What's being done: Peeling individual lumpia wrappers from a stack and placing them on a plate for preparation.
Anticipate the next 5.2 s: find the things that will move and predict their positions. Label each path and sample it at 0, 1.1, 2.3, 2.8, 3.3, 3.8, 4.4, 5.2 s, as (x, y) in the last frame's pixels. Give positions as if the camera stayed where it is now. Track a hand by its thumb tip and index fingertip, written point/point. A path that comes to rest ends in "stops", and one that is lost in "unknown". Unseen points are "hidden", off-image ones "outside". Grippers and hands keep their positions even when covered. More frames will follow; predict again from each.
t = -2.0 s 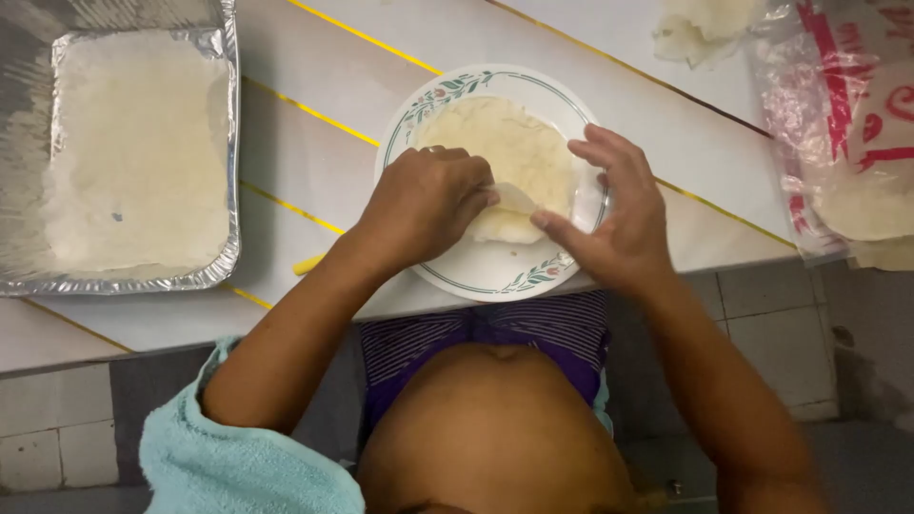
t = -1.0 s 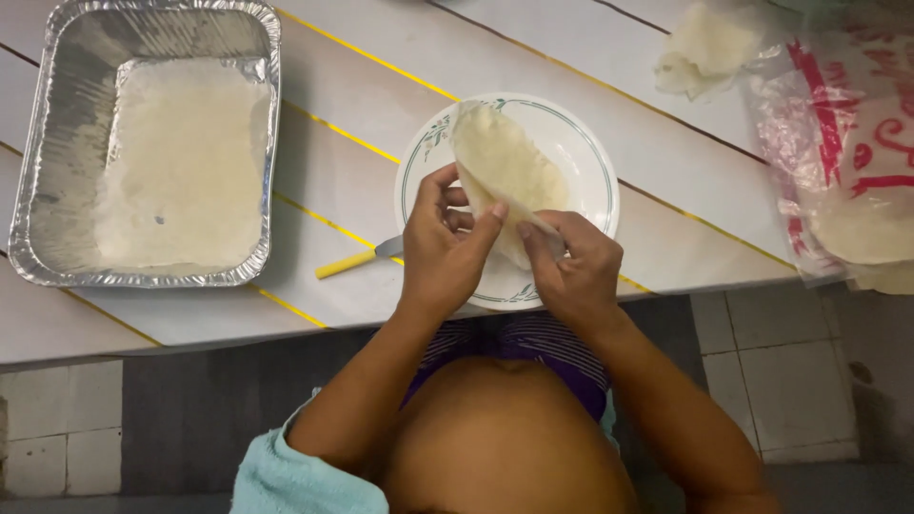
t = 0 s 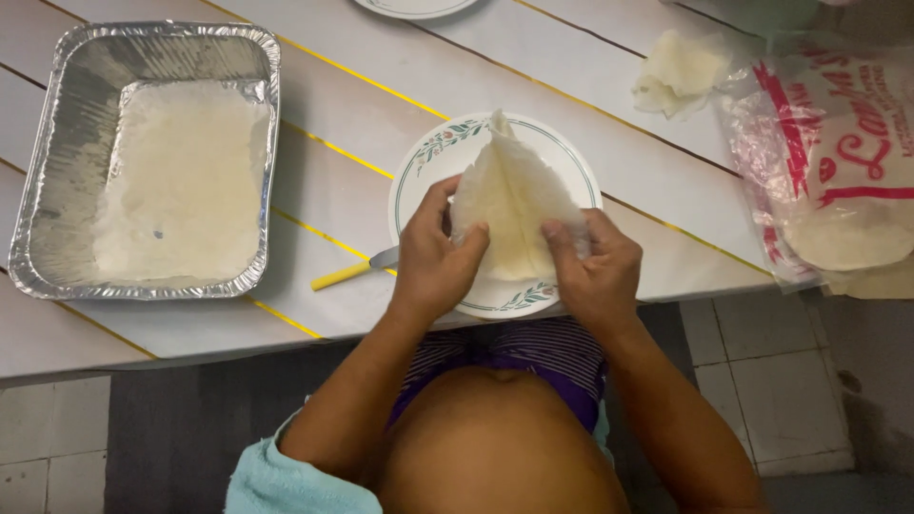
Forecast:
round pale lumpia wrapper: (486, 207) (476, 229) (453, 212) (468, 203) (484, 206) (494, 213) (480, 173) (480, 173)
thin stack of lumpia wrappers: (543, 200) (546, 217) (577, 200) (615, 194) (678, 164) (776, 118) (506, 181) (469, 219)
left hand: (479, 225)/(465, 178) (472, 195)/(464, 160) (441, 182)/(439, 160) (434, 175)/(429, 164) (440, 192)/(426, 179) (450, 200)/(440, 166) (394, 265)/(402, 243) (401, 285)/(400, 270)
right hand: (548, 220)/(551, 230) (537, 217)/(551, 226) (580, 185)/(592, 192) (650, 176)/(654, 178) (706, 152)/(719, 144) (840, 114)/(858, 135) (534, 172)/(546, 173) (471, 266)/(472, 268)

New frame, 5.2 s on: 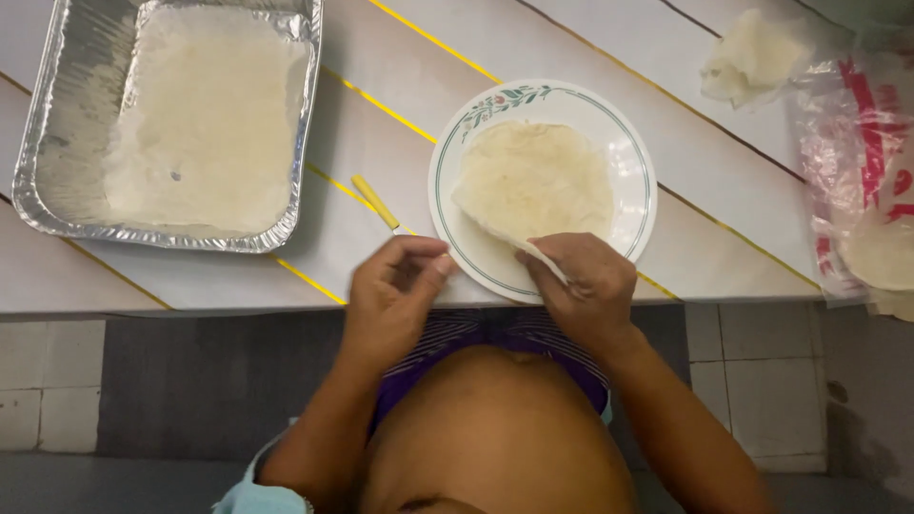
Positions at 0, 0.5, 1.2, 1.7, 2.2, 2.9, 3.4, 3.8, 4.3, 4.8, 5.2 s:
thin stack of lumpia wrappers: (528, 197) (526, 221) (520, 223) (519, 229) (520, 233) (532, 245) (538, 242) (544, 238) (548, 236) (547, 236) (532, 231)
left hand: (445, 261)/(444, 245) (455, 257)/(461, 234) (460, 274)/(458, 250) (464, 282)/(459, 245) (458, 281)/(450, 240) (473, 306)/(455, 258) (510, 311)/(506, 306) (492, 298)/(487, 290) (504, 279)/(503, 280) (510, 274)/(512, 274) (508, 270)/(511, 260)
right hand: (524, 249)/(526, 251) (490, 313)/(500, 279) (490, 306)/(498, 280) (513, 312)/(526, 279) (542, 317)/(554, 280) (518, 323)/(518, 323) (535, 317)/(556, 281) (575, 301)/(611, 281) (569, 286)/(572, 282) (561, 302)/(569, 276) (537, 292)/(532, 284)

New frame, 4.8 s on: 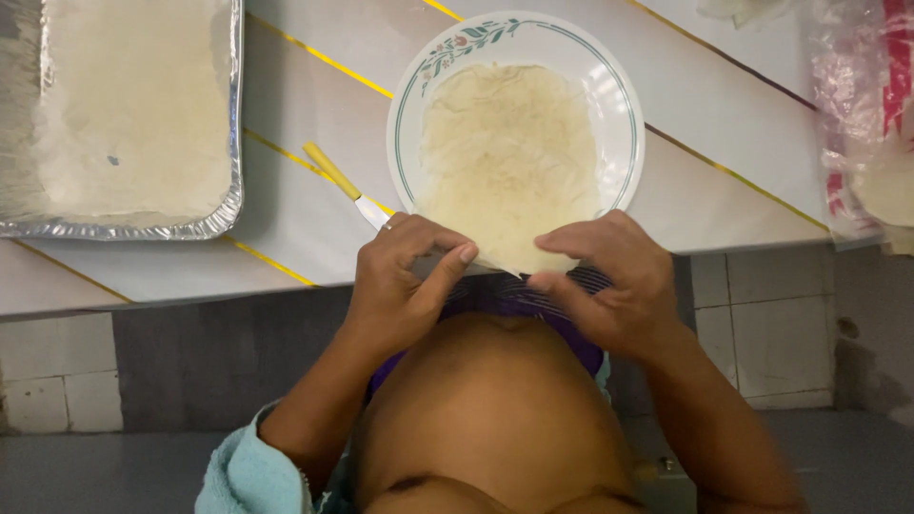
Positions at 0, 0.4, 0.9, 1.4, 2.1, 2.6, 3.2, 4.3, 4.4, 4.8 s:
thin stack of lumpia wrappers: (511, 200) (495, 195) (495, 197) (487, 195) (480, 200) stops
left hand: (472, 246)/(475, 245) (470, 241)/(473, 229) (442, 253)/(423, 224) (464, 260)/(404, 194) (446, 264)/(408, 213) (435, 260)/(411, 218) (457, 283)/(408, 217) (453, 278)/(406, 218) (451, 277)/(405, 217) (452, 276)/(398, 215)
right hand: (530, 272)/(538, 243) (506, 262)/(500, 254) (515, 252)/(511, 243) (488, 227)/(487, 218) (476, 304)/(461, 254) (478, 284)/(478, 265) (470, 286)/(472, 279) (470, 286)/(466, 281) (473, 282)/(468, 277) (457, 274)/(447, 256)

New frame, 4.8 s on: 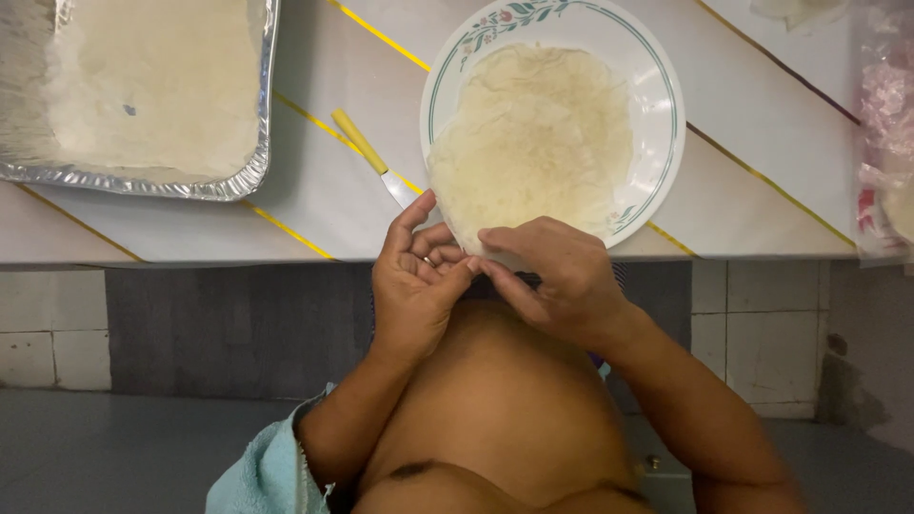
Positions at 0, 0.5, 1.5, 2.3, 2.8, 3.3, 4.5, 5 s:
thin stack of lumpia wrappers: (517, 181) (511, 177) (542, 162) (533, 162) (523, 175) (526, 172) (517, 203) (529, 196)
left hand: (478, 261)/(427, 194) (473, 259)/(426, 193) (511, 237)/(461, 159) (508, 239)/(447, 162) (467, 244)/(415, 176) (522, 268)/(522, 241) (474, 252)/(474, 249) (457, 210)/(466, 196)
right hand: (488, 259)/(482, 240) (491, 255)/(487, 229) (524, 232)/(530, 208) (514, 226)/(516, 203) (599, 217)/(600, 187) (596, 248)/(620, 207) (591, 268)/(608, 234) (558, 288)/(574, 260)

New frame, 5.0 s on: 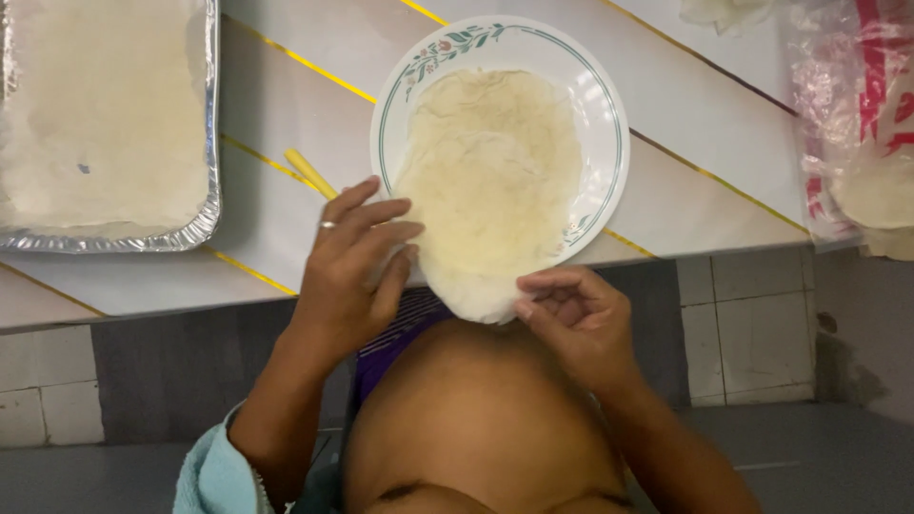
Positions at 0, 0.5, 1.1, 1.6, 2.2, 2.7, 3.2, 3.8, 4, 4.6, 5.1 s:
thin stack of lumpia wrappers: (481, 221) (468, 217) (450, 215) stops
left hand: (410, 244)/(415, 230) (463, 293)/(464, 297) (429, 328)/(375, 289) (446, 310)/(444, 304) (437, 309)/(444, 309) (453, 321)/(443, 308) (440, 307)/(438, 310) (451, 299)/(448, 299) (448, 300)/(445, 298) (445, 296)/(444, 293) (441, 296)/(442, 292)
right hand: (523, 307)/(536, 278) (539, 309)/(553, 286) (492, 311)/(504, 284) (464, 302)/(462, 287) (454, 296)/(452, 289) (445, 301)/(444, 297) (447, 295)/(447, 294) (450, 290)/(447, 291) (451, 284)/(449, 287) (447, 290)/(443, 278) (450, 278)/(450, 278)

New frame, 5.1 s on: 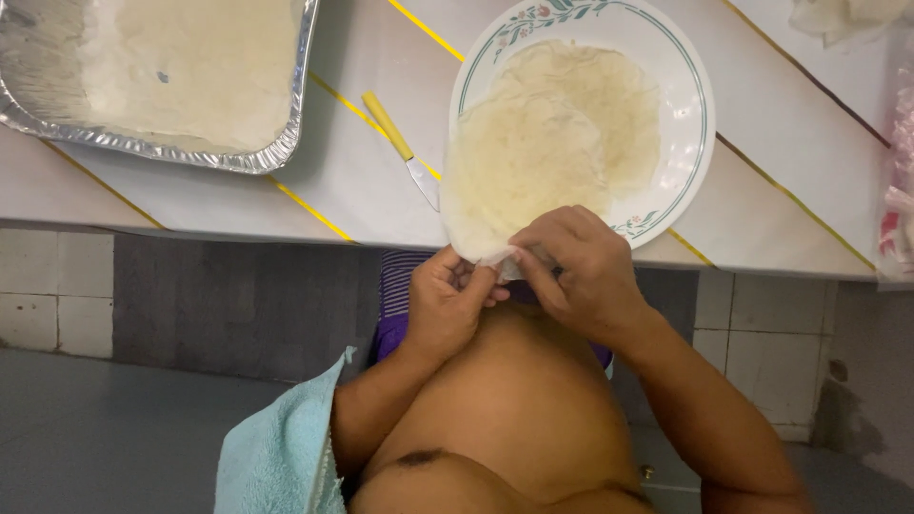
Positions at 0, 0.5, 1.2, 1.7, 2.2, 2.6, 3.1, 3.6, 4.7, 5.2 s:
thin stack of lumpia wrappers: (523, 178) (523, 178) (524, 179) (532, 179) (568, 165) (586, 166) (580, 160) (583, 150) (573, 157) (570, 184)
left hand: (494, 265)/(496, 262) (505, 261)/(497, 258) (492, 252)/(492, 258) (488, 254)/(478, 258) (566, 231)/(553, 219) (561, 210)/(569, 199) (587, 219)/(580, 221) (592, 182)/(580, 197) (596, 198)/(590, 200) (590, 252)/(591, 245)
right hand: (515, 247)/(514, 247) (513, 238)/(509, 239) (507, 253)/(502, 238) (537, 236)/(534, 233) (579, 215)/(582, 211) (609, 194)/(646, 159) (611, 192)/(629, 177) (613, 198)/(619, 205) (608, 210)/(618, 202) (600, 251)/(597, 254)

